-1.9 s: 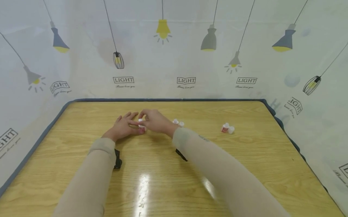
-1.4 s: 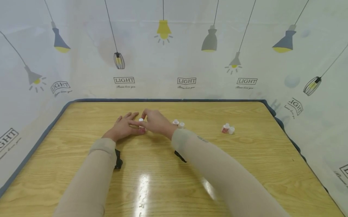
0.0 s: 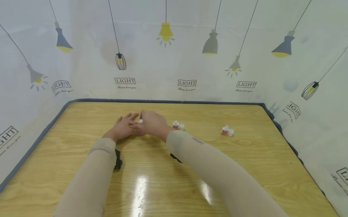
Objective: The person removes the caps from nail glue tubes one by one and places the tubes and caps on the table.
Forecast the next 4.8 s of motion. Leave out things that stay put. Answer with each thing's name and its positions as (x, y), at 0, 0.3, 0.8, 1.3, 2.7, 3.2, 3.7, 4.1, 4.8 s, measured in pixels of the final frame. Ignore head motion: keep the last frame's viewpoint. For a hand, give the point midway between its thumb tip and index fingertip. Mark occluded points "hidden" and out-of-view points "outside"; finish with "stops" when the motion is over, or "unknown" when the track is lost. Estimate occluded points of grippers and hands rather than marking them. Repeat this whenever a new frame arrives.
small white glue cap: (141, 122) (141, 121) (145, 119) (146, 126) (148, 132) (150, 129) stops
right hand: (140, 123) (139, 122) (146, 119) (149, 127) (148, 133) (151, 129) (153, 131) (154, 133) (153, 138)

